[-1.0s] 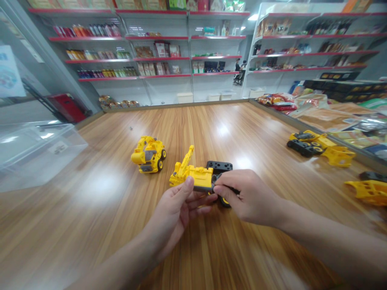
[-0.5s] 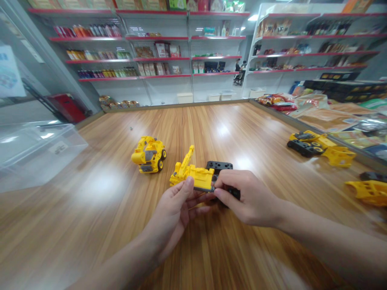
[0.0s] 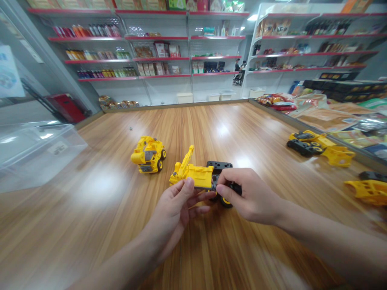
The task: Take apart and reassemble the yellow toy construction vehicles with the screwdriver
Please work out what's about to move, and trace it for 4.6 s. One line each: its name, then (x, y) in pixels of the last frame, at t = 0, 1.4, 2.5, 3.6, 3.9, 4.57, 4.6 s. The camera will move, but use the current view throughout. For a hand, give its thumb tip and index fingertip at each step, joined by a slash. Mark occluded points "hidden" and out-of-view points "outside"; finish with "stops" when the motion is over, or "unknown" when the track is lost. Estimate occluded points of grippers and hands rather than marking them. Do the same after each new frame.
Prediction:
yellow toy truck cab: (200, 177) (196, 176) (205, 189) (209, 196) (209, 198) (200, 186) (201, 186)
black screwdriver: (234, 188) (237, 170) (236, 177) (221, 176) (230, 185) (234, 197) (234, 195)
gray plastic toy plate: (203, 188) (198, 186) (197, 203) (204, 213) (193, 220) (191, 211) (192, 211)
left hand: (194, 178)/(206, 179) (192, 176)/(204, 177) (202, 186)/(210, 197) (205, 191)/(219, 200) (207, 193)/(218, 204) (205, 188)/(202, 200) (205, 188)/(202, 200)
right hand: (219, 189)/(224, 196) (227, 167)/(227, 173) (224, 182)/(218, 175) (227, 162)/(221, 163) (211, 185)/(208, 192) (205, 211)/(219, 198) (205, 214)/(220, 200)

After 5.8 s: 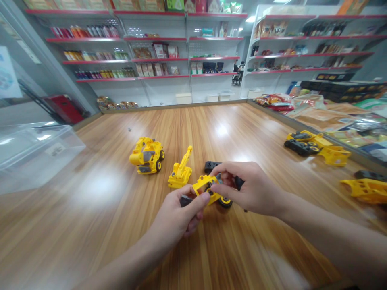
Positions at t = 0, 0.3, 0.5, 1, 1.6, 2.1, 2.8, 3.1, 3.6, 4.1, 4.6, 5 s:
yellow toy truck cab: (206, 189) (218, 181) (246, 169) (242, 184) (241, 182) (240, 174) stops
yellow toy crane body with boom: (180, 172) (180, 172) (180, 172) (180, 172) (180, 172) (180, 172) (180, 172) (180, 172) (180, 168) (178, 163) (191, 175) (185, 177)
black screwdriver: (239, 184) (244, 171) (268, 182) (266, 191) (263, 189) (262, 188) (262, 189) (261, 187) (246, 184) (252, 176) (227, 168) (229, 177)
gray plastic toy plate: (186, 201) (186, 203) (187, 208) (188, 197) (188, 188) (195, 183) (203, 189) stops
left hand: (210, 192)/(201, 208) (209, 192)/(206, 199) (200, 195)/(199, 187) (195, 215)/(196, 183) (198, 192)/(192, 176) (191, 189)/(192, 170) (202, 196)/(200, 177) (203, 197)/(202, 178) (181, 178)/(172, 162) (183, 172)/(176, 169) (184, 177)/(192, 171) (185, 178)/(190, 169)
right hand: (214, 191)/(212, 179) (228, 169)/(224, 170) (251, 160)/(251, 162) (239, 172)/(247, 173) (236, 165)/(245, 169) (236, 163)/(244, 168) (236, 164)/(244, 167) (237, 162)/(244, 166) (225, 155)/(228, 176) (233, 149)/(241, 172) (220, 170)/(211, 165) (215, 177)/(213, 179)

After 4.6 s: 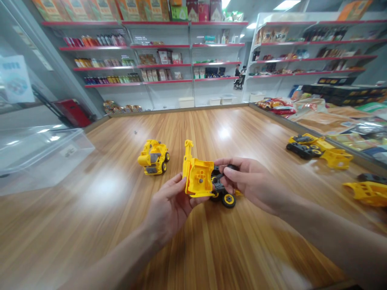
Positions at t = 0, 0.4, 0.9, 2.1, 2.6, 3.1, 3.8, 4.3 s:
yellow toy crane body with boom: (197, 175) (192, 176) (195, 177) hidden (211, 235) (208, 237) (203, 229) hidden
black screwdriver: (230, 169) (232, 177) (247, 162) (233, 207) (234, 196) (235, 207) (234, 199) (233, 204)
left hand: (189, 177)/(197, 172) (190, 179)/(195, 169) (197, 179)/(195, 171) unknown
right hand: (223, 171)/(215, 166) (219, 178)/(217, 179) (238, 160)/(235, 154) (215, 205)/(228, 218) (213, 195)/(216, 218) (215, 205)/(227, 217) (216, 198)/(214, 214) (217, 202)/(226, 213)

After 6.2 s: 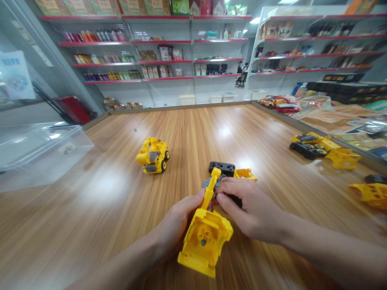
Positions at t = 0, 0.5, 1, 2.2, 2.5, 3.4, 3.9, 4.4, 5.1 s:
yellow toy crane body with boom: (206, 234) (205, 232) (207, 231) (208, 215) (215, 217) (219, 201) (217, 193) (225, 213) (215, 213)
black screwdriver: (234, 199) (234, 197) (233, 196) (238, 171) (243, 174) (246, 182) (248, 183) (251, 184) (256, 187)
left hand: (209, 190)/(213, 207) (209, 191)/(214, 203) (209, 193)/(216, 204) (206, 194)/(217, 197) (212, 200)/(224, 198) (213, 217)/(214, 192) (216, 203)/(215, 193) (236, 240)/(233, 220) (222, 212)/(220, 196)
right hand: (219, 199)/(219, 209) (217, 197)/(215, 202) (213, 196)/(213, 203) (231, 170)/(229, 173) (227, 172)/(220, 174) (231, 159)/(231, 175) (238, 160)/(229, 163) (240, 172)/(228, 172) (260, 164)/(239, 171)

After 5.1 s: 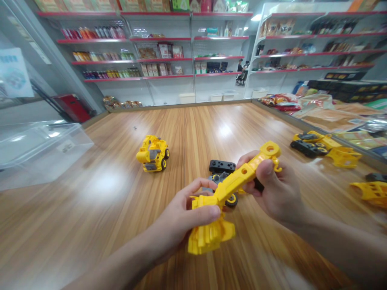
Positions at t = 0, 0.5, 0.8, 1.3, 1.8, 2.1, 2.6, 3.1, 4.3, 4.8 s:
yellow toy crane body with boom: (216, 211) (214, 219) (202, 209) (206, 209) (206, 208) (206, 209) (208, 210) (209, 212) (205, 211) (204, 215)
black screwdriver: (258, 185) (244, 181) (237, 192) (237, 194) (237, 194) (238, 194) (238, 195) (238, 193) (239, 204) (237, 200)
left hand: (223, 210)/(220, 195) (210, 192)/(221, 198) (200, 183)/(214, 186) (206, 180)/(213, 192) (206, 180)/(213, 193) (205, 179)/(214, 190) (207, 182)/(211, 195) (207, 184)/(210, 199) (206, 186)/(221, 212) (205, 187)/(216, 207)
right hand: (262, 162)/(241, 169) (240, 158)/(230, 181) (219, 190)/(220, 203) (221, 194)/(222, 205) (220, 193)/(222, 203) (220, 194)/(223, 206) (221, 194)/(228, 208) (221, 194)/(222, 202) (223, 201)/(233, 212) (225, 203)/(226, 207)

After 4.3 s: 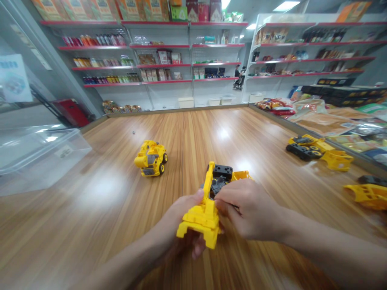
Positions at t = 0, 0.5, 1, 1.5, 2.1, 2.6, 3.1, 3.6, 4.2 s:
yellow toy crane body with boom: (202, 216) (201, 220) (206, 222) (205, 220) (206, 221) (206, 220) (208, 221) (207, 218) (205, 215)
black screwdriver: (235, 208) (233, 204) (234, 201) (233, 200) (234, 200) (232, 200) (236, 198) (236, 197) (232, 194)
left hand: (203, 191)/(218, 217) (201, 192)/(213, 211) (204, 196)/(204, 212) (202, 194)/(201, 210) (203, 196)/(202, 211) (203, 196)/(202, 212) (205, 194)/(206, 211) (203, 194)/(204, 210) (203, 190)/(204, 207)
right hand: (219, 205)/(229, 217) (221, 208)/(222, 212) (221, 206)/(222, 208) (220, 203)/(221, 206) (218, 201)/(217, 206) (215, 201)/(213, 204) (217, 200)/(219, 205) (221, 200)/(221, 200) (215, 198)/(216, 196)

